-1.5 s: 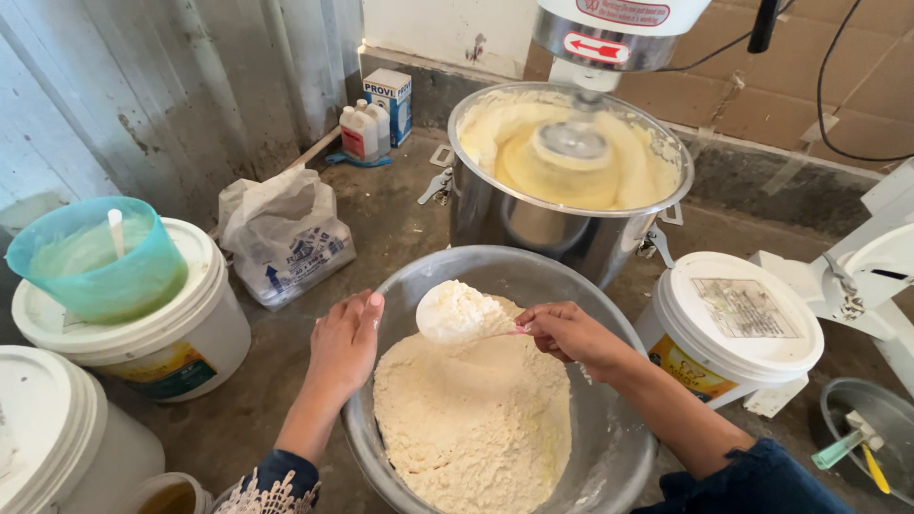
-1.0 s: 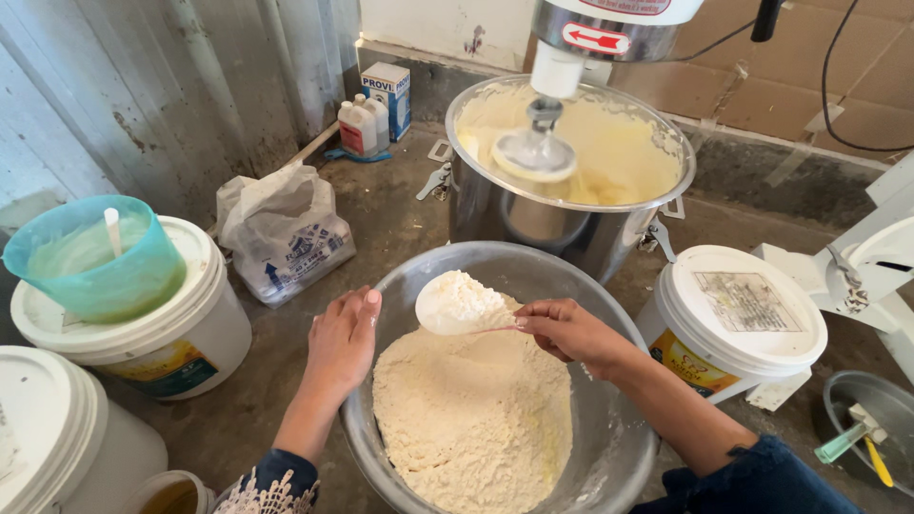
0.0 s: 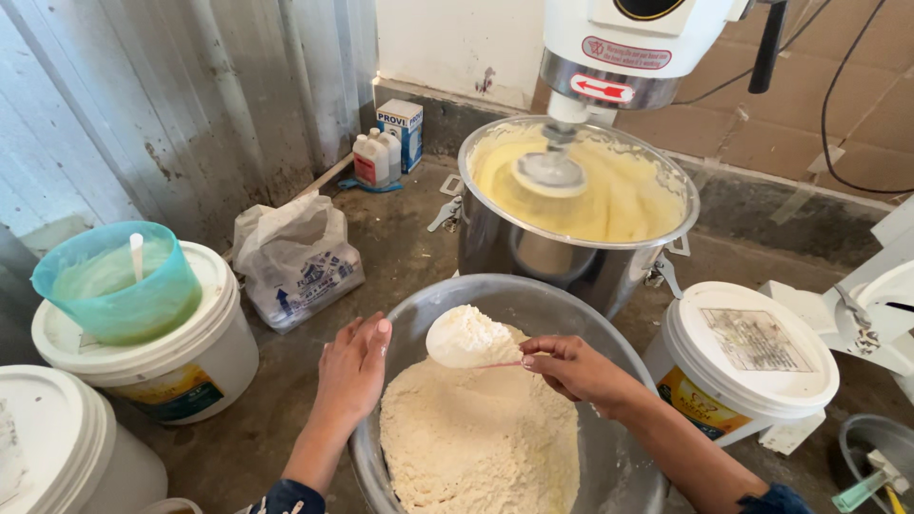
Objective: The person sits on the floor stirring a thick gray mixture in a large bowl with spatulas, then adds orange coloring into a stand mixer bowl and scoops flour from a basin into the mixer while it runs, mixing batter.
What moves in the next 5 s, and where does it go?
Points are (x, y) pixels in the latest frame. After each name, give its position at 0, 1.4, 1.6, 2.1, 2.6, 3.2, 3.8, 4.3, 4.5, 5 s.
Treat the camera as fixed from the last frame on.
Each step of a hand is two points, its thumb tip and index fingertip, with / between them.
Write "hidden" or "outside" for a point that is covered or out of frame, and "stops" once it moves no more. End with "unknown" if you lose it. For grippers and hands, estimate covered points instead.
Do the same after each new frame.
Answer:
pink plastic scoop: (474, 344) (470, 331) (511, 283) (659, 190) (590, 243) (500, 429) (487, 353) stops
left hand: (381, 327)/(377, 316) (368, 328)/(358, 317) (367, 334)/(360, 321) (376, 348)/(359, 320) (389, 338)/(367, 312) (399, 318)/(378, 302) (374, 326)/(372, 321) (370, 328)/(369, 326) stops
right hand: (527, 362)/(516, 362) (539, 344)/(530, 357) (585, 306)/(568, 311) (693, 210)/(692, 207) (649, 281)/(649, 263) (507, 418)/(511, 433) (551, 362)/(545, 376) stops

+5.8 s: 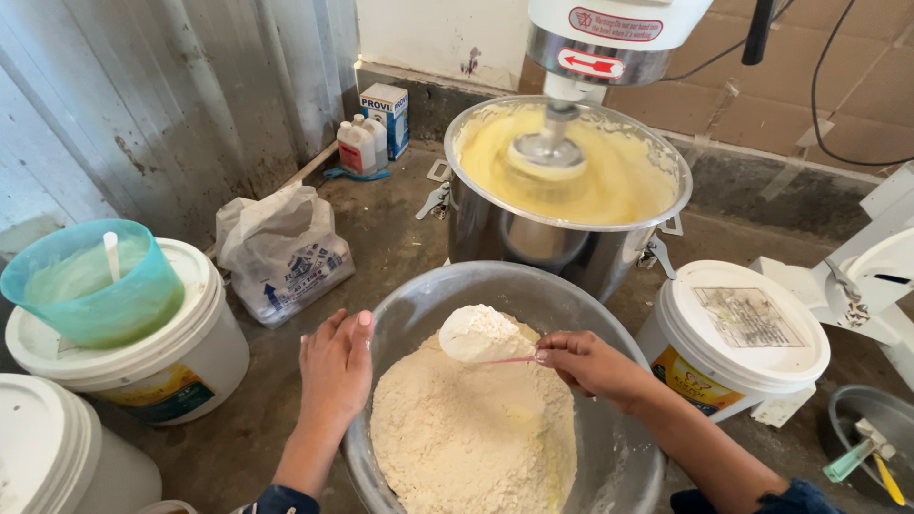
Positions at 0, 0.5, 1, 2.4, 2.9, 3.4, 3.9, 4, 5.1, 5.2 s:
pink plastic scoop: (486, 340) (493, 328) (661, 179) (498, 274) (422, 282) (438, 282) (418, 359) (399, 372) (416, 318) (417, 315)
gray flour basin: (503, 400) (499, 400) (493, 397) (381, 376) (384, 344) (393, 336) (407, 336) (406, 335) (446, 364) (443, 364)
left hand: (363, 320)/(364, 319) (413, 305)/(389, 275) (393, 322)/(380, 318) (319, 372)/(342, 378) (245, 378)/(274, 376) (278, 320)/(263, 275) (321, 317)/(304, 258) (318, 314)/(301, 260) (325, 349)/(316, 315) (325, 345)/(314, 310)
right hand: (541, 355)/(533, 361) (560, 344)/(548, 353) (724, 201)/(709, 205) (567, 291)/(554, 280) (474, 285)/(468, 279) (468, 291)/(462, 279) (436, 353)/(424, 358) (414, 362)/(399, 372) (483, 321)/(463, 329) (489, 319)/(468, 327)

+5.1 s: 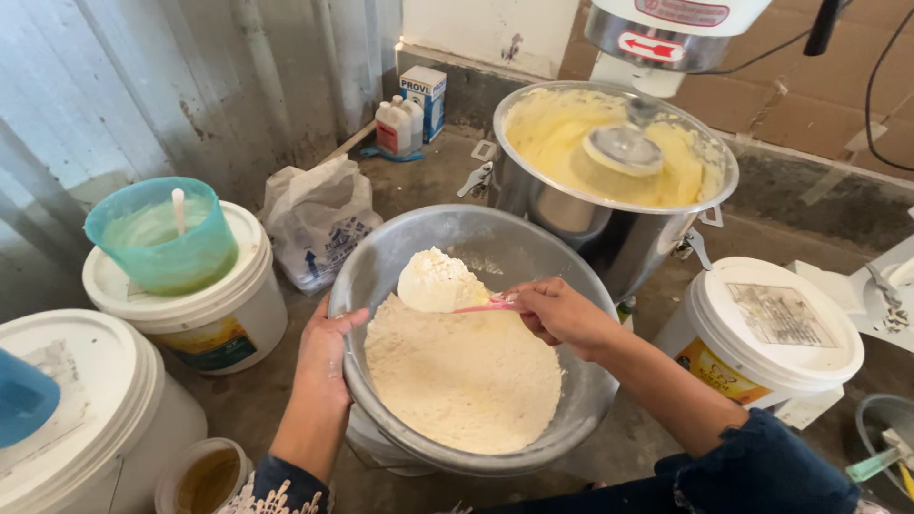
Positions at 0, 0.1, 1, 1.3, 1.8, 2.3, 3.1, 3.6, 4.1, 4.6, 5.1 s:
pink plastic scoop: (451, 291) (452, 287) (675, 158) (677, 143) (538, 332) (472, 368) (455, 295) (443, 303) (447, 295) (457, 272) (699, 179)
gray flour basin: (476, 338) (473, 337) (458, 341) (451, 336) (478, 330) (494, 336) (450, 325) (452, 325) (456, 326) (461, 340) (451, 337)
left hand: (364, 314)/(355, 283) (363, 310)/(353, 277) (342, 308)/(340, 280) (343, 300)/(335, 267) (377, 288)/(369, 244) (394, 288)/(385, 245) (341, 285)/(336, 252) (343, 285)/(335, 253) (348, 287)/(342, 252) (347, 293)/(343, 259) (333, 301)/(336, 272)
right hand: (516, 299)/(495, 305) (522, 296)/(501, 303) (709, 171)/(708, 167) (710, 178)/(712, 161) (568, 341)/(576, 341) (493, 361)/(477, 371) (519, 302)/(524, 324) (508, 314)/(494, 321) (508, 307)/(494, 314) (527, 293)/(510, 298) (762, 199)/(744, 205)

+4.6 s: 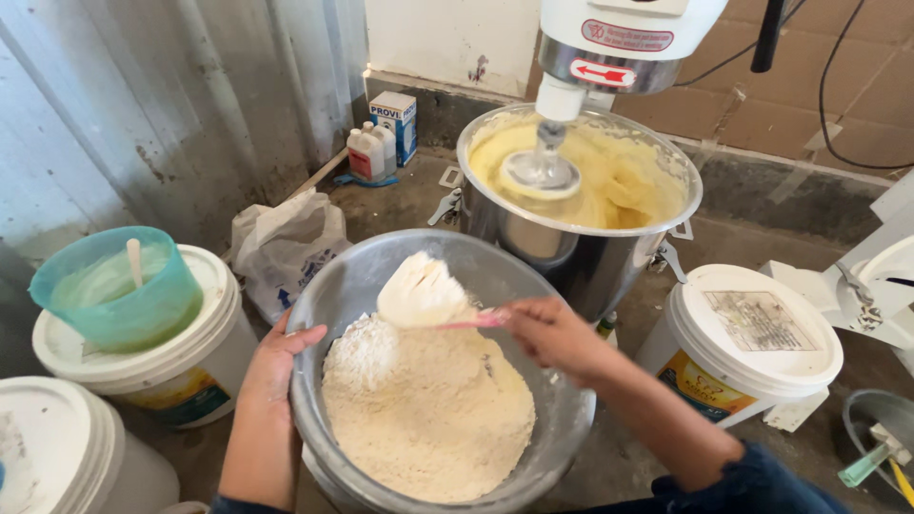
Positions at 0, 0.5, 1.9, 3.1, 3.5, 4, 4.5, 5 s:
pink plastic scoop: (433, 303) (669, 191) (501, 428) (406, 314) (419, 302) (457, 310) (469, 312) (619, 196)
gray flour basin: (441, 374) (430, 372) (471, 367) (386, 362) (390, 365) (461, 393) (431, 370) (419, 366)
left hand: (321, 331)/(316, 296) (306, 342)/(310, 310) (365, 321)/(361, 276) (263, 323)/(276, 307) (294, 363)/(319, 359) (285, 312)/(327, 335) (317, 309)/(306, 303) (286, 310)/(280, 320)
right hand: (505, 319)/(489, 325) (731, 208)/(714, 214) (514, 417)/(510, 431) (482, 322)/(466, 327) (494, 311)/(477, 313) (526, 319)/(510, 325) (546, 321)/(526, 326) (683, 210)/(665, 218)

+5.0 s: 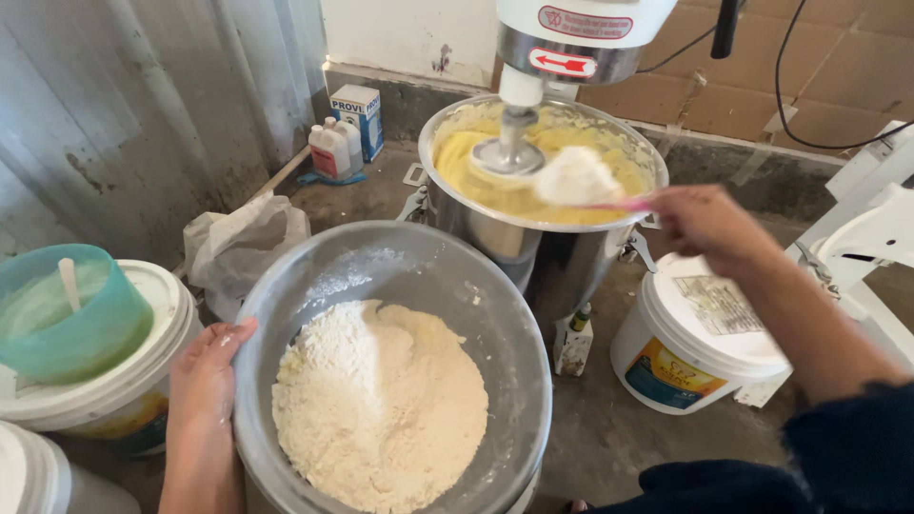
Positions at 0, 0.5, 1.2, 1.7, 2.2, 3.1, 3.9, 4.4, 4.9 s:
pink plastic scoop: (587, 187) (631, 141) (505, 389) (468, 414) (440, 358) (442, 370) (435, 358) (423, 346) (495, 246)
gray flour basin: (393, 374) (395, 377) (438, 373) (430, 371) (425, 376) (427, 382) stops
left hand: (247, 324)/(242, 335) (244, 326)/(247, 336) (326, 298)/(313, 320) (303, 303)/(295, 327) (294, 309)/(286, 325) (292, 313)/(282, 330) (288, 316)/(279, 329) (284, 317)/(275, 331) (274, 324)/(271, 334)
right hand: (651, 199)/(634, 207) (648, 163)/(652, 150) (537, 385)/(541, 388) (497, 398)/(479, 412) (505, 366)/(508, 387) (503, 376)/(498, 394) (494, 373)/(483, 377) (489, 360)/(475, 369) (573, 273)/(557, 278)

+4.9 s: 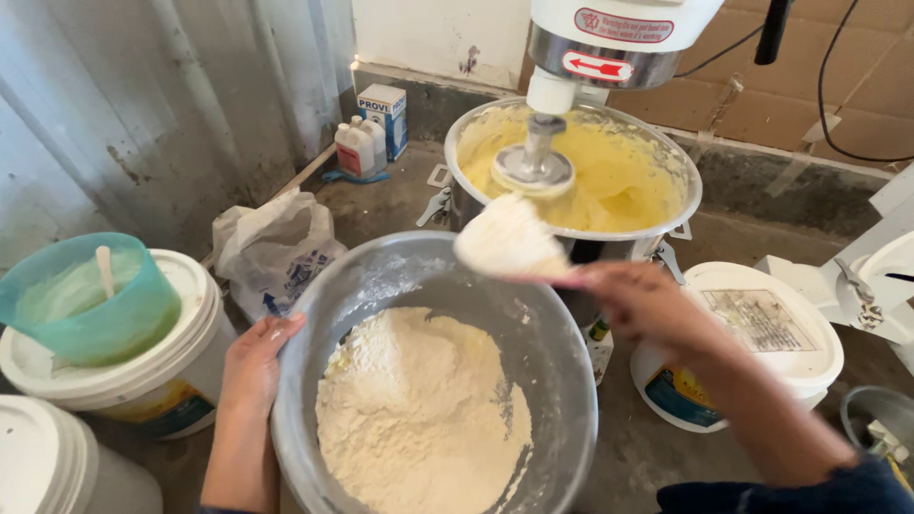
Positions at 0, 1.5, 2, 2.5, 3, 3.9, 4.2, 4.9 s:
pink plastic scoop: (517, 250) (433, 313) (478, 334) (475, 421) (460, 372) (451, 388) (447, 377) (420, 379)
gray flour basin: (436, 384) (473, 395) (468, 389) (468, 381) (456, 385) (451, 382) stops
left hand: (295, 318)/(292, 328) (368, 330)/(361, 322) (355, 319)/(344, 322) (352, 311)/(339, 316) (339, 313)/(328, 317) (328, 319)/(318, 321) (326, 321)/(317, 324) (320, 323)/(311, 324)
right hand: (596, 281)/(579, 285) (479, 321)/(465, 307) (529, 332)/(525, 324) (487, 403)/(487, 415) (537, 364)/(523, 371) (526, 381)/(510, 388) (512, 379)/(500, 385) (489, 381)/(483, 394)

